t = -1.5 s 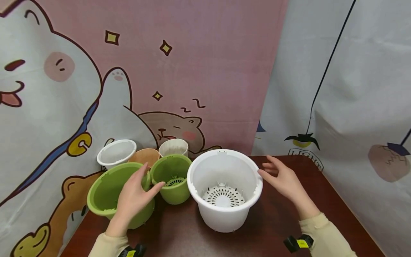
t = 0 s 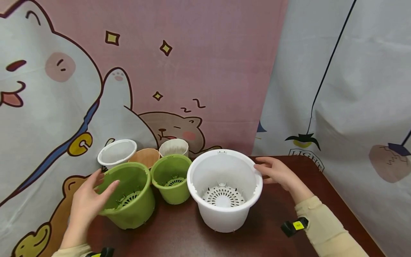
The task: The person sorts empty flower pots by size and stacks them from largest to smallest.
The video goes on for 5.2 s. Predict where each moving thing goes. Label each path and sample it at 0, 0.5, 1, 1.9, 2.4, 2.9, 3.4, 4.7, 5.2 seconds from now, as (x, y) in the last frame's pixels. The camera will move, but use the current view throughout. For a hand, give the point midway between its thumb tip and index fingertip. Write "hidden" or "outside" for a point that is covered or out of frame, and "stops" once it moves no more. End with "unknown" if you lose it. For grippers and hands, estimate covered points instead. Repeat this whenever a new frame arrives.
large green flower pot: (121, 196) (121, 196) (121, 196) (122, 195) (122, 195) (122, 195) (122, 196) (114, 192) (107, 187)
left hand: (113, 176) (102, 179) (93, 182) (95, 189) (97, 191) (96, 194) (95, 195) (83, 197) (70, 194)

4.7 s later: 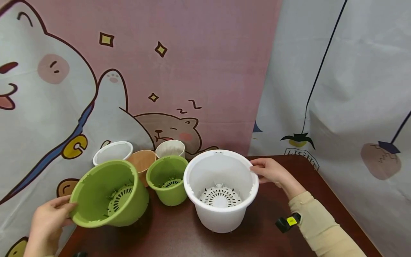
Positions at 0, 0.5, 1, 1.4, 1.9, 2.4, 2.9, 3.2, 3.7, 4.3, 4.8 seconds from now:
large green flower pot: (110, 194) (102, 190) (97, 182) (99, 175) (107, 167) (120, 158) (132, 150) (141, 145) (159, 142) (179, 142) (192, 146)
left hand: (78, 200) (64, 198) (58, 192) (59, 185) (71, 174) (85, 163) (97, 154) (107, 147) (126, 140) (147, 136) (162, 138)

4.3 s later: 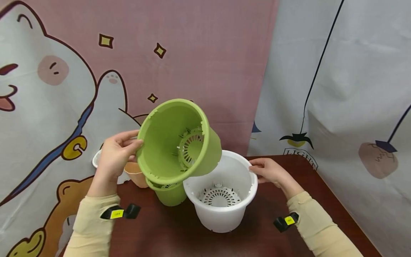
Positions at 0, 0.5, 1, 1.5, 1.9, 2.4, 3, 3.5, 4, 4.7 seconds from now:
large green flower pot: (179, 142) (191, 146) (199, 151) (206, 158) (210, 163) (214, 167) (217, 171) (218, 174) (219, 176) (220, 177)
left hand: (147, 137) (162, 138) (172, 141) (180, 146) (186, 150) (191, 153) (195, 156) (197, 159) (198, 162) (199, 163)

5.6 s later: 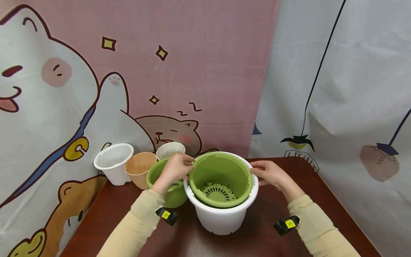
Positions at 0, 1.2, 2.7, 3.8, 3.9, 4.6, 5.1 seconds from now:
left hand: (199, 165) (183, 159) (155, 165) (152, 174) (152, 174) (154, 176) (155, 177)

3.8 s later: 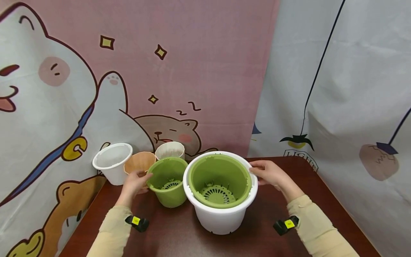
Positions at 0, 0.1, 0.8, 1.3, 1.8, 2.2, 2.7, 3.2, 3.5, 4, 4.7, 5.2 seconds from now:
small green flower pot: (168, 182) (168, 182) (168, 182) (167, 182) (167, 182) (165, 181) (162, 181) (161, 179) (160, 177) (158, 172) (156, 163) (154, 156)
left hand: (152, 174) (152, 174) (153, 176) (154, 177) (153, 180) (150, 181) (147, 182) (145, 182) (144, 181) (142, 176) (137, 167) (134, 160)

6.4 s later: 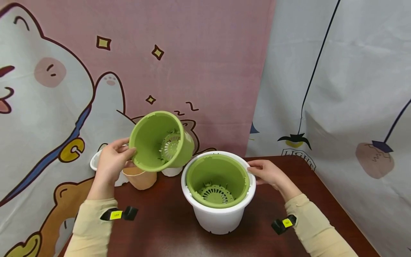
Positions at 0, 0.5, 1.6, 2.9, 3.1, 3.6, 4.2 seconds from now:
small green flower pot: (161, 141) (171, 140) (194, 146) (208, 162) (210, 164) (213, 168) (215, 172)
left hand: (138, 143) (149, 140) (173, 141) (190, 150) (193, 151) (196, 156) (199, 159)

